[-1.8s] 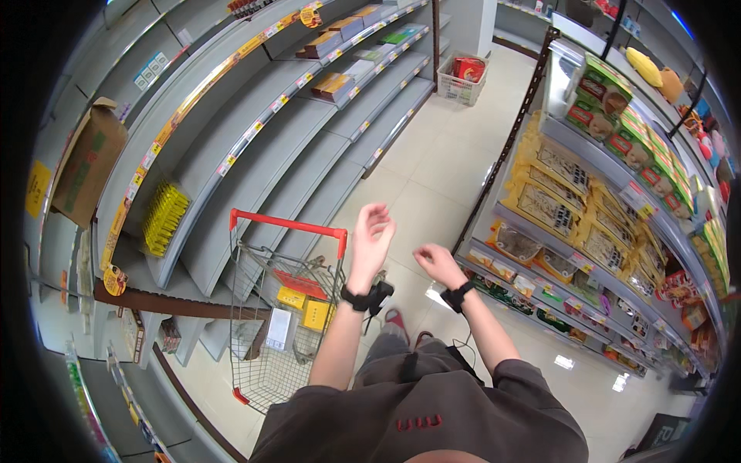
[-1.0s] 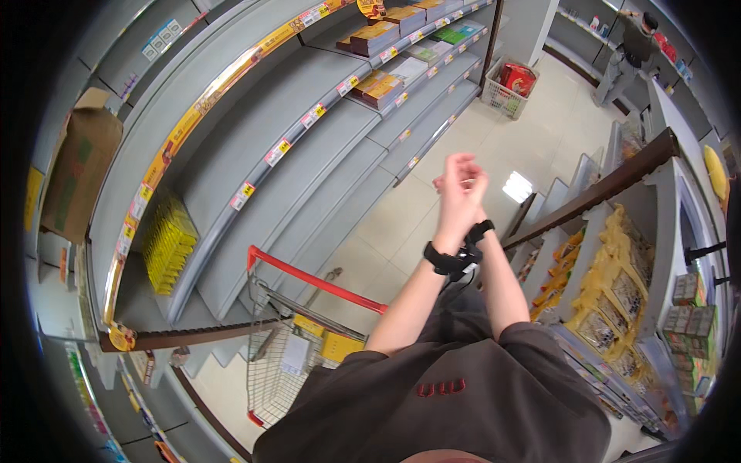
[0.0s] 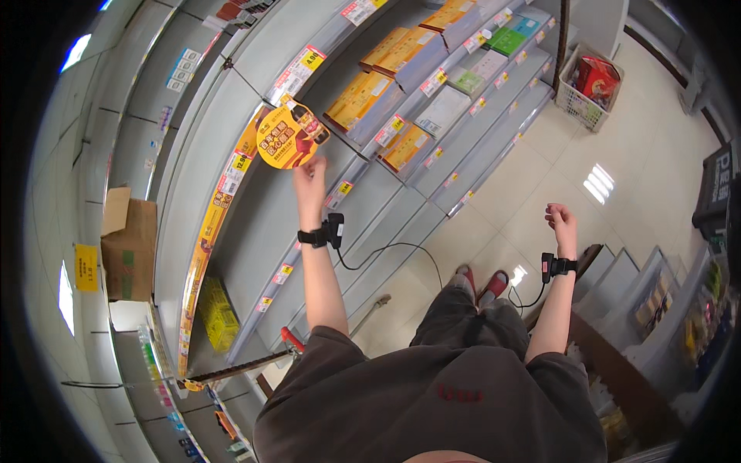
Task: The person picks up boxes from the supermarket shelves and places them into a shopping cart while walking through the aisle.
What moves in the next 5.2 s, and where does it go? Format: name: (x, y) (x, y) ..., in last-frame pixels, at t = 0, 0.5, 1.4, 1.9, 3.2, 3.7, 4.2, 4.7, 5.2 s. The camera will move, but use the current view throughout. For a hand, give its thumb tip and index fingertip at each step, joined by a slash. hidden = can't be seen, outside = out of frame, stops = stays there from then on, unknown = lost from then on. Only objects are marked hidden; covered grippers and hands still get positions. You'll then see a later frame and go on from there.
left hand: (321, 160)/(316, 152) (331, 139)/(340, 118) (322, 148)/(311, 126) (321, 151)/(305, 139) (368, 150)/(333, 130) (365, 153)/(334, 129) (365, 152)/(331, 128) (364, 152)/(330, 128) (361, 160)/(329, 140)
right hand: (553, 207)/(547, 206) (541, 124)/(536, 125) (508, 104)/(502, 105) (501, 105)/(497, 108) (474, 127)/(471, 129) (471, 136)/(469, 139) (465, 142)/(462, 145) (440, 147)/(437, 151) (398, 116)/(386, 137)

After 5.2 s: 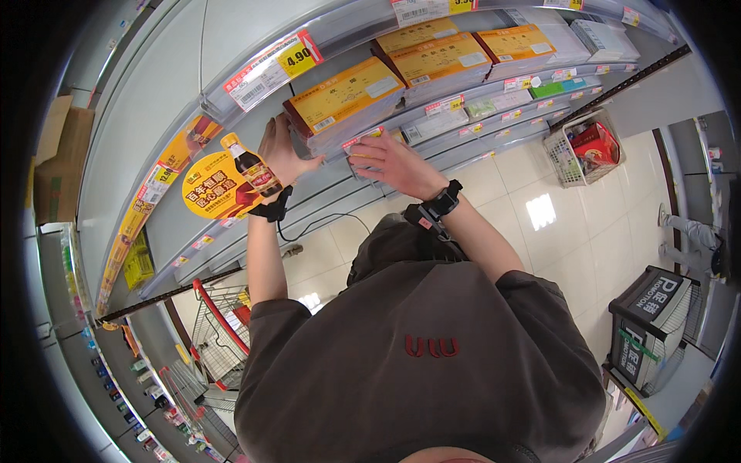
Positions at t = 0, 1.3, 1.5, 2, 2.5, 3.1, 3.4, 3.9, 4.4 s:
stack of orange receipt books: (345, 103) (350, 177) (327, 240) (268, 349) (242, 378) (237, 403) (236, 411) (205, 392) (240, 341)
left hand: (319, 156)/(292, 118) (344, 233)/(312, 220) (327, 289)/(297, 276) (298, 373)/(272, 382) (266, 397)/(243, 409) (234, 402)/(236, 422) (232, 414)/(241, 423) (212, 387)/(198, 403) (246, 333)/(229, 334)
right hand: (385, 132)/(359, 141) (365, 231)/(358, 186) (350, 279)/(331, 243) (293, 356)/(280, 341) (268, 375)/(258, 366) (250, 393)/(247, 395) (232, 397)/(230, 399) (226, 343)/(216, 337) (246, 327)/(239, 320)

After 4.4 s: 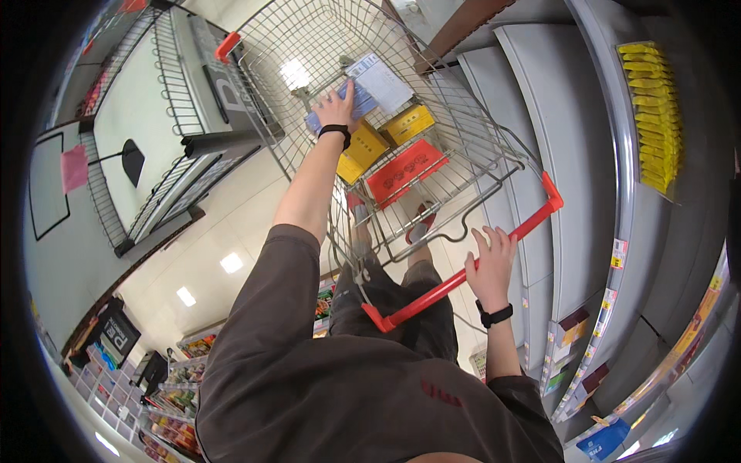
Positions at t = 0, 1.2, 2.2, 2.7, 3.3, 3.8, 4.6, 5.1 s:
stack of orange receipt books: (342, 108) (341, 121) (445, 309) hidden hidden hidden hidden hidden
left hand: (361, 121)/(351, 82) (343, 140)/(342, 116) (407, 337)/(421, 325) (504, 385)/(514, 382) (563, 387)/(568, 383) (603, 371)/(608, 361) (614, 356)/(610, 351) (618, 347)/(617, 345)
right hand: (472, 255)/(478, 233) (477, 257)/(483, 237) (496, 333)/(497, 330) (504, 372)/(506, 371) (540, 395)/(541, 394) (588, 399)/(589, 396) (599, 378)/(599, 372) (599, 382)/(600, 376)

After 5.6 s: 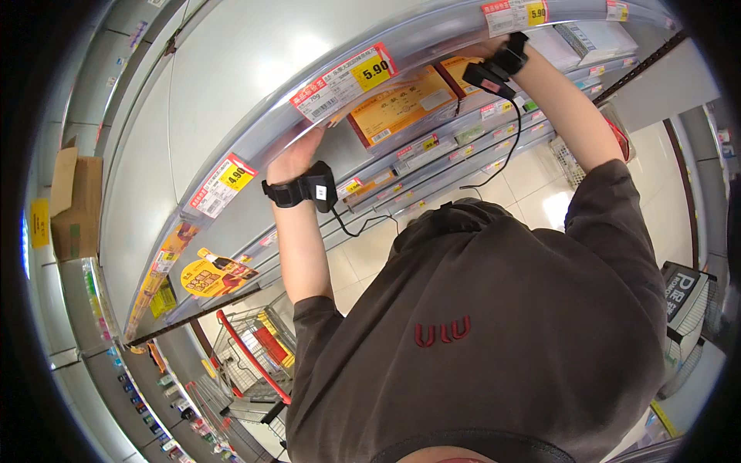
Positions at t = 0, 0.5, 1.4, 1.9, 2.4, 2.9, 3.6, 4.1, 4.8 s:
stack of large orange receipt books: (401, 110) (399, 103) (393, 104) (385, 101) (371, 123) (376, 126) (357, 231) (299, 356) (245, 403)
left hand: (270, 104)/(292, 92) (347, 94)/(353, 92) (383, 157)/(352, 119) (364, 149)/(342, 110) (304, 142)/(313, 132) (300, 127)/(318, 115) (313, 277)/(319, 245) (295, 389)/(293, 360) (240, 424)/(240, 409)
right hand: (422, 31)/(417, 32) (410, 61)/(409, 53) (434, 118)/(390, 72) (414, 113)/(397, 72) (427, 75)/(413, 77) (409, 92)/(397, 74) (383, 167)/(362, 178) (284, 323)/(283, 323) (232, 389)/(233, 384)

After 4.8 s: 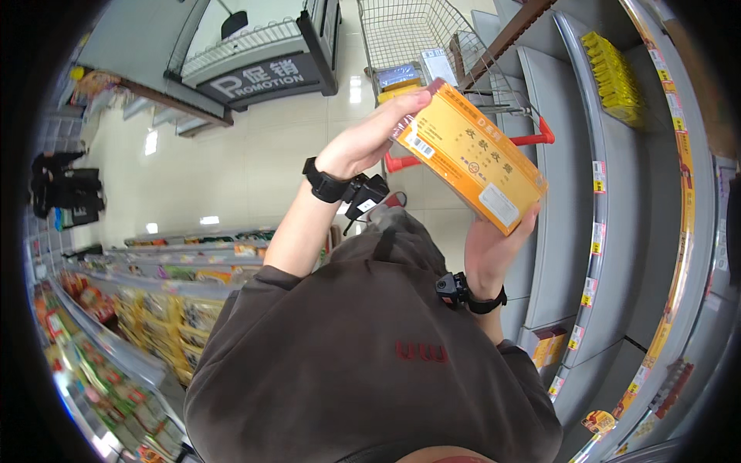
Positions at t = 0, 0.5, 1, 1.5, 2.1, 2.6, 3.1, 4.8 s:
stack of large orange receipt books: (469, 156) (439, 86) (388, 59) outside (409, 29) (395, 43) (377, 64) (372, 54)
left hand: (424, 96)/(442, 101) (412, 29)/(424, 54) (392, 17)/(400, 42) outside (417, 10)/(408, 17) (396, 27)/(395, 35) (374, 50)/(383, 55) (371, 43)/(383, 47)
right hand: (537, 212)/(521, 176) (484, 139)/(467, 116) (413, 100)/(409, 88) (416, 25)/(410, 19) (429, 48)/(422, 44) (416, 56)/(406, 55) (393, 71)/(387, 76) (388, 57)/(387, 63)

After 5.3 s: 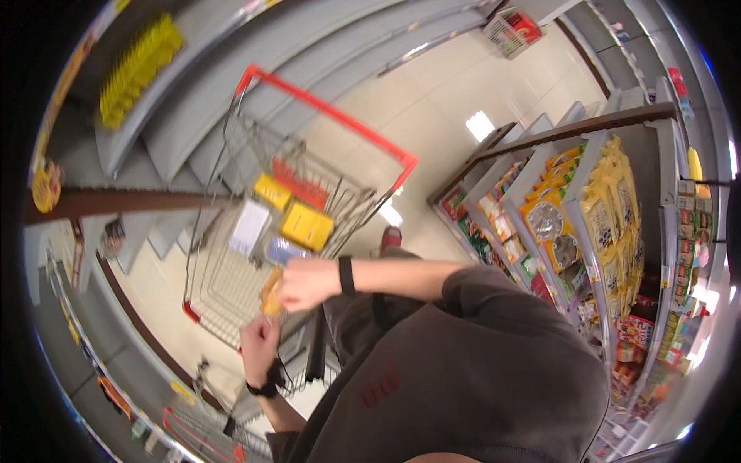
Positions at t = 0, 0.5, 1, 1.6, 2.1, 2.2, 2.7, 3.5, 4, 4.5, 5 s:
left hand: (275, 323)/(267, 336) (528, 204)/(507, 205) (602, 81)/(581, 77) (578, 27)/(569, 27) outside/(547, 1) outside outside outside outside outside outside
right hand: (289, 304)/(297, 298) (460, 164)/(472, 171) (531, 71)/(527, 76) (559, 48)/(558, 64) (569, 43)/(565, 53) (570, 38)/(567, 46) (553, 10)/(555, 18) outside/(544, 6) outside outside outside

